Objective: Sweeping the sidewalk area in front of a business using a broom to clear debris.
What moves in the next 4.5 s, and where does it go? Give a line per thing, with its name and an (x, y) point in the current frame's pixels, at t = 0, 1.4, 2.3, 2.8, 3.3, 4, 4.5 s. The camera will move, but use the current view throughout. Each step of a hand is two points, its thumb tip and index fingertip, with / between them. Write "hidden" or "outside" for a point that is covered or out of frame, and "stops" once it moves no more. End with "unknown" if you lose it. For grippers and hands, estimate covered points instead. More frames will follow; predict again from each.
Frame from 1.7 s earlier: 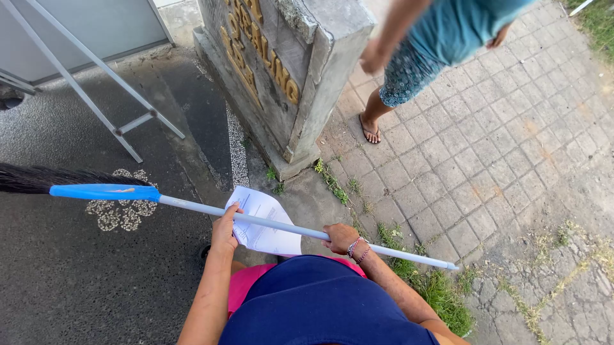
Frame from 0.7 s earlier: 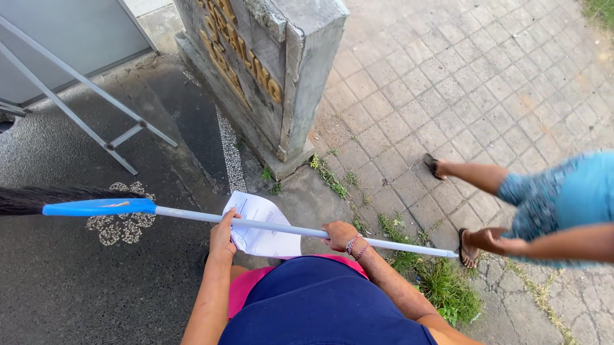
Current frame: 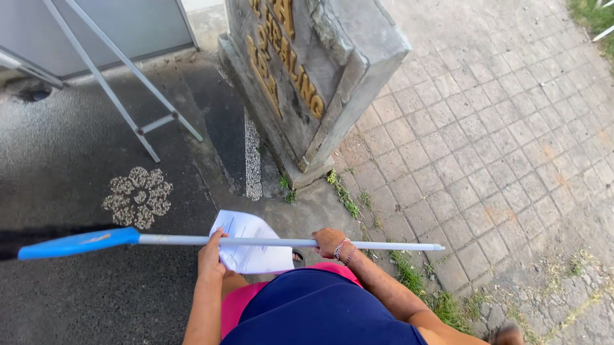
blue broom with black bristles and grey handle: (192, 240) (5, 312) outside outside outside outside outside
white printed sheet of paper: (252, 245) (95, 282) outside outside outside outside (2, 307)
left hand: (220, 228)/(224, 234) (40, 283)/(54, 285) outside outside outside outside outside
right hand: (314, 250)/(317, 244) (170, 251)/(172, 247) (48, 208)/(51, 205) (21, 318)/(36, 305) (60, 324)/(71, 316) (94, 325)/(106, 317) (100, 328)/(110, 320)

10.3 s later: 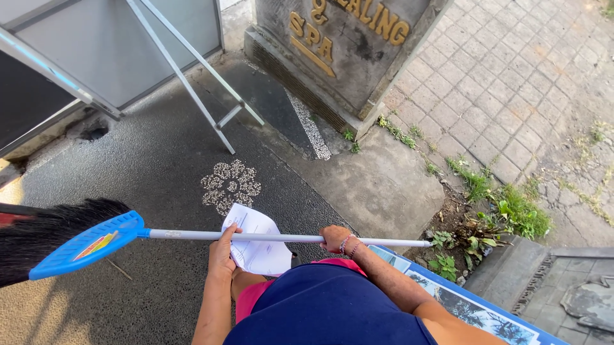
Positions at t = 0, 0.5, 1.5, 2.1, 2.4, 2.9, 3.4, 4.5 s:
blue broom with black bristles and grey handle: (203, 236) (205, 229) (204, 229) (207, 229) (206, 230) (197, 249) (162, 307) outside
white printed sheet of paper: (256, 242) (258, 239) (257, 239) (259, 239) (259, 240) (250, 249) (208, 282) outside
left hand: (234, 225)/(238, 230) (238, 221)/(241, 226) (237, 220)/(241, 226) (240, 220)/(243, 225) (239, 222)/(243, 227) (229, 235)/(234, 240) (187, 279)/(197, 281) outside
right hand: (320, 246)/(323, 241) (322, 246)/(324, 241) (321, 246)/(323, 241) (322, 248)/(326, 242) (323, 247)/(325, 242) (317, 249)/(319, 243) (278, 248)/(281, 242) (20, 320)/(31, 306)

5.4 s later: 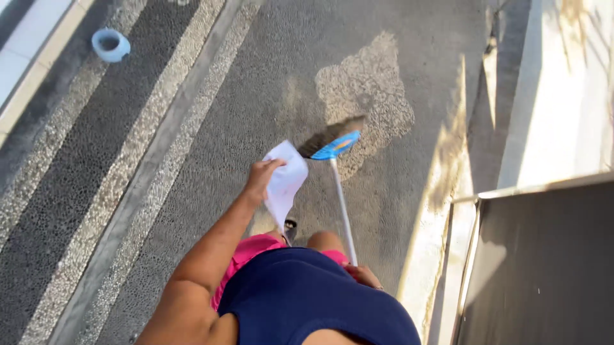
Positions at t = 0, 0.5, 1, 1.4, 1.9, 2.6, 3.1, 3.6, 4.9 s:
blue broom with black bristles and grey handle: (339, 187) (414, 50) outside outside outside outside outside outside outside
white printed sheet of paper: (284, 180) (378, 42) outside outside outside outside outside outside outside
left hand: (282, 160)/(286, 162) (375, 26)/(376, 31) outside outside outside outside outside outside outside
right hand: (344, 259)/(341, 260) (413, 100)/(416, 108) outside outside outside outside outside outside outside

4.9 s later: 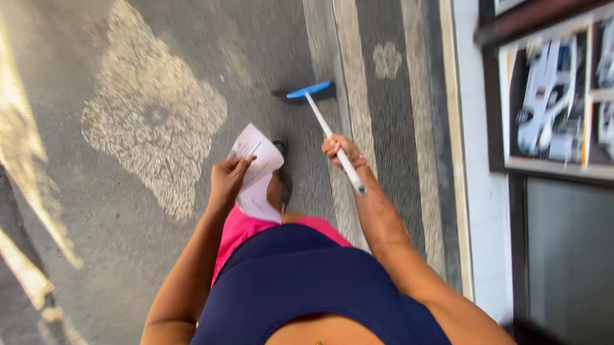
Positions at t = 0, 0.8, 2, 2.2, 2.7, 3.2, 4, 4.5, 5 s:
blue broom with black bristles and grey handle: (319, 115) (275, 76) outside outside outside outside outside outside outside
white printed sheet of paper: (257, 172) outside outside outside outside outside outside outside outside
left hand: (248, 160)/(253, 160) outside outside outside outside outside outside outside outside
right hand: (325, 134)/(334, 138) (310, 97)/(319, 92) outside outside outside unknown

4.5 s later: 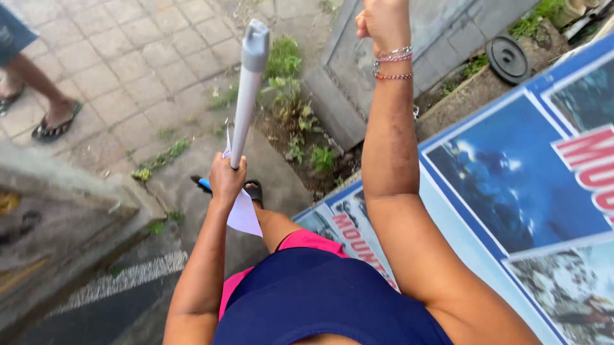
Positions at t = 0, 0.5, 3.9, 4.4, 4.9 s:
blue broom with black bristles and grey handle: (234, 165) (212, 57) (185, 19) (201, 41) (190, 44)
white printed sheet of paper: (242, 211) (216, 97) (196, 41) (200, 74) (188, 83)
left hand: (243, 156)/(238, 161) (221, 51)/(216, 58) (202, 15)/(196, 27) (213, 47)/(205, 51) (195, 57)/(188, 56)
right hand: outside/(363, 7) outside outside (216, 17)/(216, 29) (182, 19)/(191, 32)

